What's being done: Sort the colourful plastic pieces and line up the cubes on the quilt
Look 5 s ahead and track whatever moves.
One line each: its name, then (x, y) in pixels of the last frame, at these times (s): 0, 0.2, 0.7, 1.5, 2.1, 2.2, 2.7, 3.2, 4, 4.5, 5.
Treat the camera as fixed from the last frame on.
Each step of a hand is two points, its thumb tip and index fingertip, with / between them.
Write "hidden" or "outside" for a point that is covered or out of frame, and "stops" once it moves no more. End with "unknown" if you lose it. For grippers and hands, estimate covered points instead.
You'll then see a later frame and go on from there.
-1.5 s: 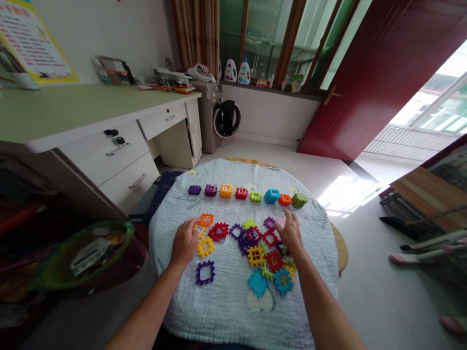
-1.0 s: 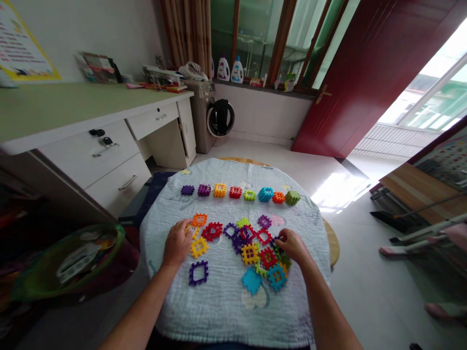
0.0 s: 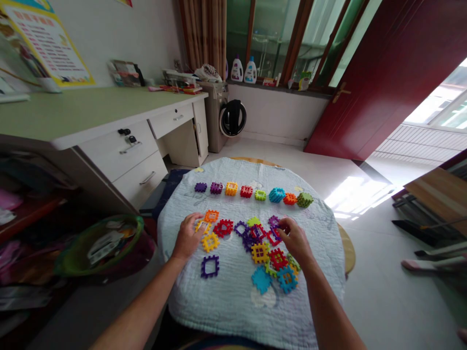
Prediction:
dark purple square frame piece: (277, 232) (265, 229) (255, 230) (260, 221) (251, 210) (249, 212) (251, 213) (252, 211) (241, 207) (202, 184) (203, 184)
left hand: (202, 225)/(203, 218) (203, 230)/(203, 222) (204, 226)/(205, 221) (245, 242)/(248, 229) (252, 232)/(253, 229) (251, 233)/(252, 231) (243, 212)/(246, 212) (252, 216)/(250, 207) (241, 212)/(237, 204) (201, 190)/(201, 184) (199, 191)/(204, 185)
right hand: (279, 230)/(279, 228) (266, 225)/(265, 225) (252, 236)/(251, 224) (262, 224)/(260, 216) (257, 211)/(255, 207) (254, 211)/(252, 209) (297, 226)/(295, 222) (302, 230)/(301, 227) stops

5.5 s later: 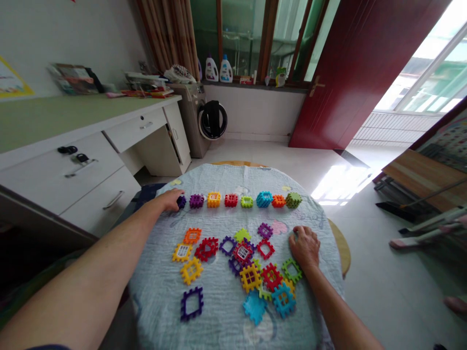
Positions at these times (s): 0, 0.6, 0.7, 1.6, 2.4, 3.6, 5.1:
dark purple square frame piece: (228, 246) (228, 246) (228, 245) (223, 237) (223, 237) (226, 234) (180, 201)
dark purple square frame piece: (192, 303) (192, 303) (192, 303) (190, 309) (217, 271) (225, 236) (180, 199)

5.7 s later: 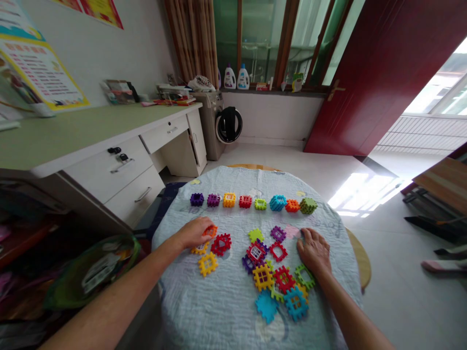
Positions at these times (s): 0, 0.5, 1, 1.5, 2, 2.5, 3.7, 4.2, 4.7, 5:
orange square piece: (210, 231) (224, 219) (243, 226) (243, 226) (270, 204) (291, 203) stops
violet lattice piece: (278, 234) (278, 234) (278, 234) (278, 234) (278, 234) (278, 234) (276, 231) (256, 226) (218, 203) (211, 197)
left hand: (210, 238)/(213, 231) (225, 214)/(225, 219) (221, 220)/(223, 217) (202, 227)/(204, 225) (201, 228)/(203, 227) stops
right hand: (301, 239)/(302, 231) (300, 239)/(302, 230) (301, 239)/(302, 230) (247, 232)/(245, 225) (271, 211)/(266, 199) (297, 207)/(290, 200) (274, 236)/(277, 227) (255, 234)/(254, 222) (219, 210)/(216, 200) (214, 202)/(212, 194)

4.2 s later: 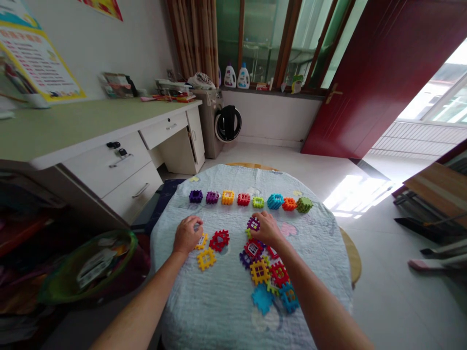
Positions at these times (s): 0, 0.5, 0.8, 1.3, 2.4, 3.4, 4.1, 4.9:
violet lattice piece: (254, 224) (217, 200) (210, 195) stops
yellow piece with white window: (201, 241) (201, 241) (201, 241) (201, 241) (202, 256) (227, 196) hidden hidden
yellow square frame piece: (207, 259) (207, 259) (207, 259) (207, 259) (203, 260) (228, 194) stops
left hand: (199, 226)/(201, 225) (198, 226)/(201, 225) (198, 227)/(200, 225) (188, 217)/(196, 219) (190, 217)/(196, 218) (196, 217)/(198, 220) stops
right hand: (252, 232)/(252, 220) (218, 207)/(215, 198) (213, 199)/(211, 192) (205, 209)/(204, 203) (205, 266)/(199, 251) (229, 200)/(227, 190) (221, 217)/(220, 208) (217, 252)/(213, 242)

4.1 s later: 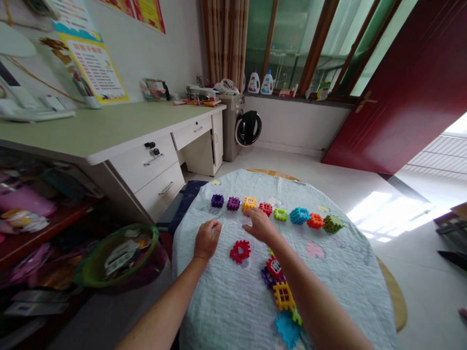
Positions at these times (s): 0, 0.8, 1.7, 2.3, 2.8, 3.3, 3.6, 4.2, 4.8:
red piece with heart cutout: (242, 250) (242, 252) (248, 248) (237, 264) (235, 263) (265, 207) stops
red square frame piece: (237, 255) (237, 255) (237, 255) (235, 270) (235, 268) (264, 209) (263, 208) hidden hidden
red piece with white window: (276, 266) (276, 266) (276, 266) (276, 266) (276, 266) (276, 266) (276, 266) (276, 266) (265, 263)
yellow lattice piece: (284, 296) (284, 296) (284, 296) (284, 296) (284, 296) (284, 296) (284, 296) (284, 296) (269, 288)
dark purple piece with white window: (269, 278) (269, 278) (269, 278) (269, 278) (269, 278) (269, 278) (269, 278) (269, 278) (259, 269)
right hand: (244, 226)/(243, 217) (239, 265)/(235, 253) (249, 251)/(247, 242) (232, 273)/(235, 262) (235, 272)/(234, 259) (267, 212)/(265, 202) (265, 213)/(262, 200) (294, 246)/(290, 235) (265, 280)/(265, 261)

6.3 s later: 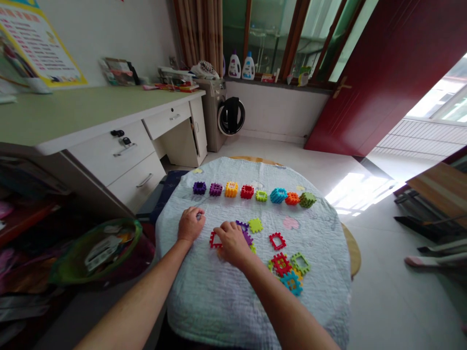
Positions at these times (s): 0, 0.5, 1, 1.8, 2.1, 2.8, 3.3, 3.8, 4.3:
red piece with white window: (217, 239) (271, 221) (271, 221) (271, 221) (271, 221) (270, 221) (259, 198) (246, 190) hidden
red square frame piece: (277, 241) (277, 241) (276, 239) (274, 239) (273, 239) (270, 219) (259, 196) (246, 188) (247, 189)
right hand: (219, 245)/(214, 233) (274, 225)/(276, 214) (281, 236)/(282, 235) (271, 240)/(276, 239) (271, 244)/(277, 238) (267, 225)/(273, 219) (259, 205)/(260, 195) (249, 195)/(247, 186) (270, 217)/(268, 207)

